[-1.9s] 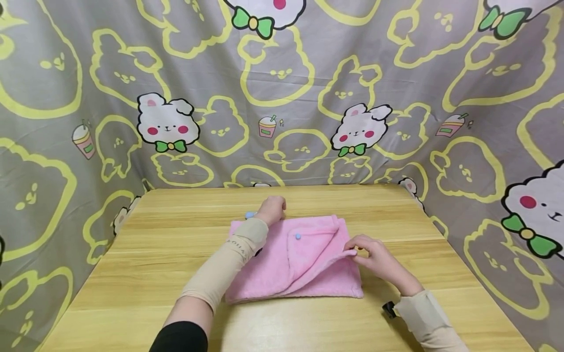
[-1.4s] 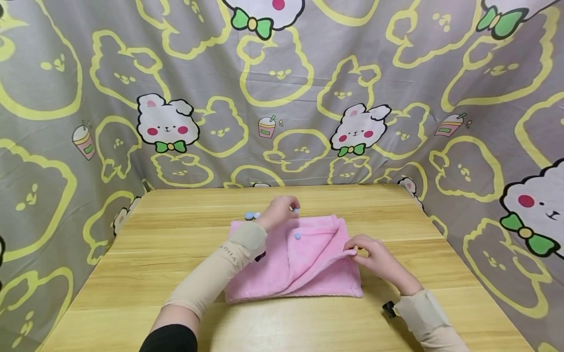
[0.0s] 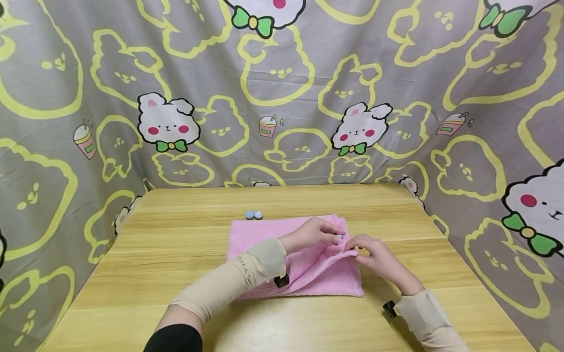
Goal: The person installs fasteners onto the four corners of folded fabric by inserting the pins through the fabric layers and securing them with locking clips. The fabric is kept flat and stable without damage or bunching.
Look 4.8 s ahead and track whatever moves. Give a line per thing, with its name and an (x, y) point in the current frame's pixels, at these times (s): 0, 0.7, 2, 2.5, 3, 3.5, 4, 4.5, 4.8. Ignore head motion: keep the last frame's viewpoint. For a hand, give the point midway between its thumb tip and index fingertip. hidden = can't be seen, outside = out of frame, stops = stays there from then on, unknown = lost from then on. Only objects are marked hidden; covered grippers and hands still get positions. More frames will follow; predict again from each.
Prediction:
round blue pin base: hidden hidden (343, 252) (324, 233) (303, 232) stops
left hand: (345, 239) (347, 246) (341, 245) (318, 237) (297, 240) (296, 232) (305, 229) stops
right hand: (349, 255) (348, 256) (349, 250) (369, 245) (385, 249) (384, 275) (381, 276) (380, 273) (381, 266)

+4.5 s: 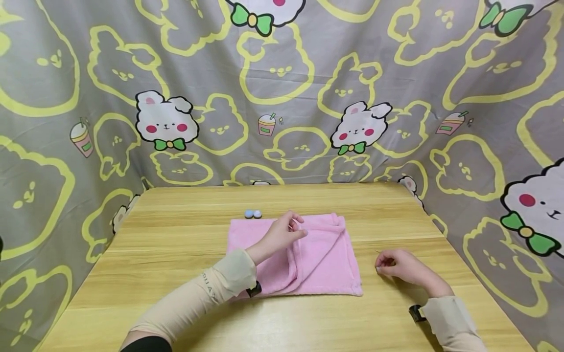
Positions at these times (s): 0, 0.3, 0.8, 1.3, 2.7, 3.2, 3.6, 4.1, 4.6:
round blue pin base: (380, 268) (380, 263) (380, 250) (379, 244) (386, 246) (384, 247) (374, 250) (352, 256) (346, 254)
left hand: (306, 229) (307, 230) (322, 237) (342, 269) (345, 290) (340, 268) (330, 253) stops
right hand: (379, 272) (380, 265) (381, 253) (380, 246) (385, 248) (384, 249) (375, 252) (351, 251) (345, 253)

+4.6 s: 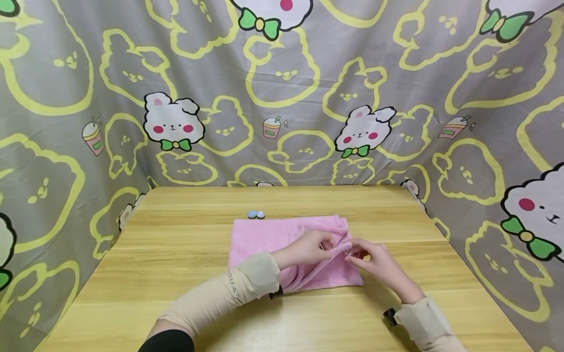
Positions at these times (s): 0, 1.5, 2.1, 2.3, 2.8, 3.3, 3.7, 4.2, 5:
pale blue locking clip: (261, 214) (261, 214) (261, 214) hidden hidden hidden hidden (286, 210) (291, 214)
left hand: (334, 255) (334, 261) (300, 227) (285, 217) (265, 213) (262, 213) (267, 212) (287, 211) (292, 216)

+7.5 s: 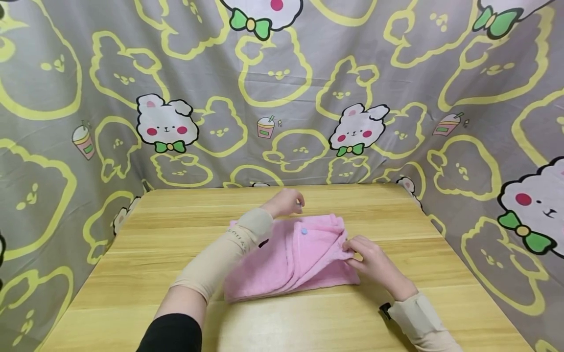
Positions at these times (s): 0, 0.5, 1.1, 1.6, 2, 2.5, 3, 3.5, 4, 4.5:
pale blue locking clip: hidden (321, 219) (334, 242) (337, 241) (338, 242) (338, 244) (339, 244) (337, 246) hidden hidden
round blue pin base: hidden hidden hidden hidden hidden hidden hidden hidden (340, 251) (322, 237)
left hand: (303, 210) (324, 221) (337, 242) (339, 241) (338, 244) (339, 245) (341, 244) (344, 253) (333, 247) (312, 241)
right hand: (346, 257) (346, 257) (345, 257) (345, 257) (345, 256) (345, 257) (346, 257) (346, 256) (344, 252) (357, 245)

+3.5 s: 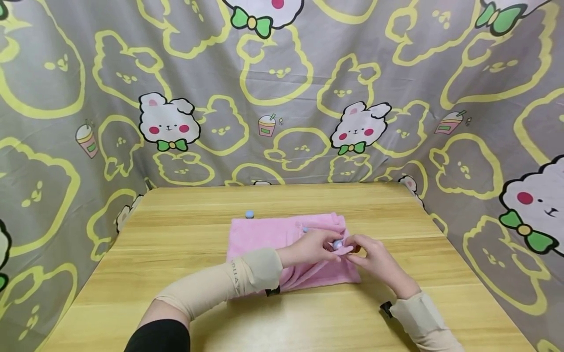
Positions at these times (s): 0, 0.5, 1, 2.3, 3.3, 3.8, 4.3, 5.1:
round blue pin base: hidden (341, 249) (323, 235) (310, 237) stops
left hand: (345, 251) (334, 245) (313, 239) (297, 222) (345, 250) (347, 277) (342, 282) (342, 273)
right hand: (346, 254) (345, 251) (358, 243) (387, 256) (386, 265) (385, 263) (385, 257) (382, 255)

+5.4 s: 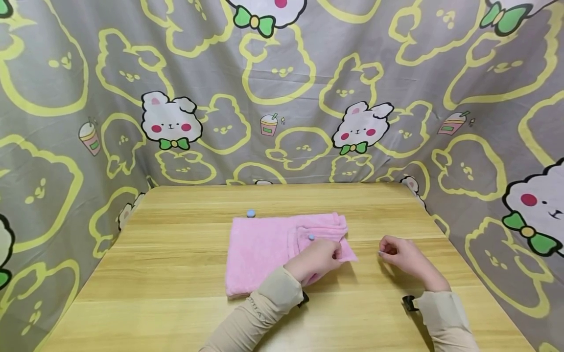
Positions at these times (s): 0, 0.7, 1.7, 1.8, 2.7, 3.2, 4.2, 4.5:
round blue pin base: (381, 253) (359, 259) (346, 261) (346, 261) (347, 258) hidden hidden hidden
left hand: (341, 265) (339, 254) (338, 253) (338, 253) (338, 262) (343, 270) (310, 219) (276, 198)
right hand: (383, 255) (361, 262) (347, 264) (347, 263) (349, 260) stops

